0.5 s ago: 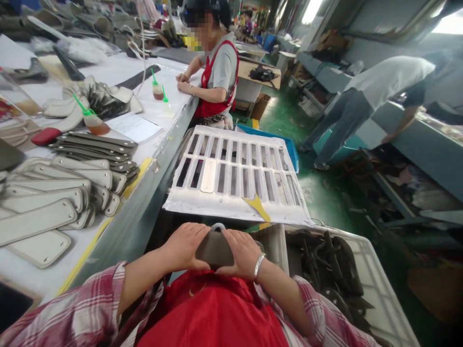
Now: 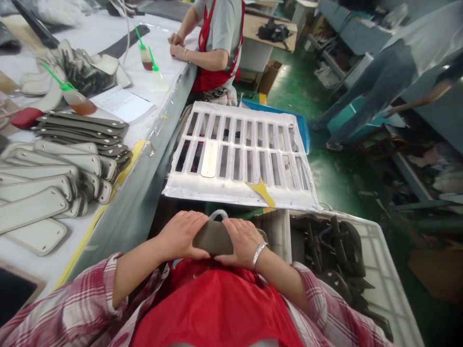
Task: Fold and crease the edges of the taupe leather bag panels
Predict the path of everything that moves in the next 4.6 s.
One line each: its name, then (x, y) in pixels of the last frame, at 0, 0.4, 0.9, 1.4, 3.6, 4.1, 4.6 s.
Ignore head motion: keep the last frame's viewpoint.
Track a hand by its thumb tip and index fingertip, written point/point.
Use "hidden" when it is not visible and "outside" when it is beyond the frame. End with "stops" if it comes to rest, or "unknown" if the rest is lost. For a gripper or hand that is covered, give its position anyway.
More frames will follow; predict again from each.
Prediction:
taupe leather bag body: (214, 238) (212, 238) (213, 242) (222, 254) (216, 230) (229, 234) (243, 239)
left hand: (207, 255)/(209, 222) (207, 235)/(208, 224) (205, 263)/(212, 240) (201, 288)/(208, 258) (253, 240)/(276, 225) unknown
right hand: (217, 258)/(222, 223) (216, 241)/(220, 221) (228, 271)/(221, 243) (245, 293)/(241, 260) (271, 248)/(265, 243) unknown

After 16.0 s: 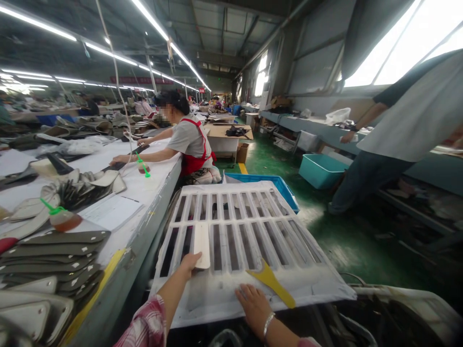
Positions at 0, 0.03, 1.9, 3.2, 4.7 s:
cream oblong insert panel: (202, 244) (201, 244) outside outside outside
right hand: (244, 313)/(235, 291) (244, 311)/(235, 291) outside outside outside

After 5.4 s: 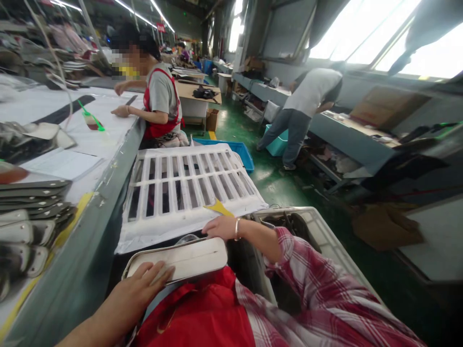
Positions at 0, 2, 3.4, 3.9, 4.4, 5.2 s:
left hand: (146, 283)/(173, 269) (157, 281)/(176, 266) unknown

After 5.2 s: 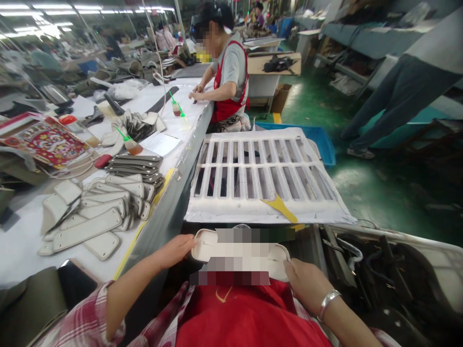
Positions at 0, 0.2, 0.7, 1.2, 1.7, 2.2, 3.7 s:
taupe leather bag body: (241, 275) (241, 274) (240, 273) (242, 269) (239, 266) (231, 268) (236, 266)
left hand: (198, 237)/(192, 252) (202, 239)/(194, 249) (198, 236)/(193, 248) (204, 237)/(193, 246) (232, 256)/(225, 257) (266, 290)/(276, 271) (202, 241)/(199, 243)

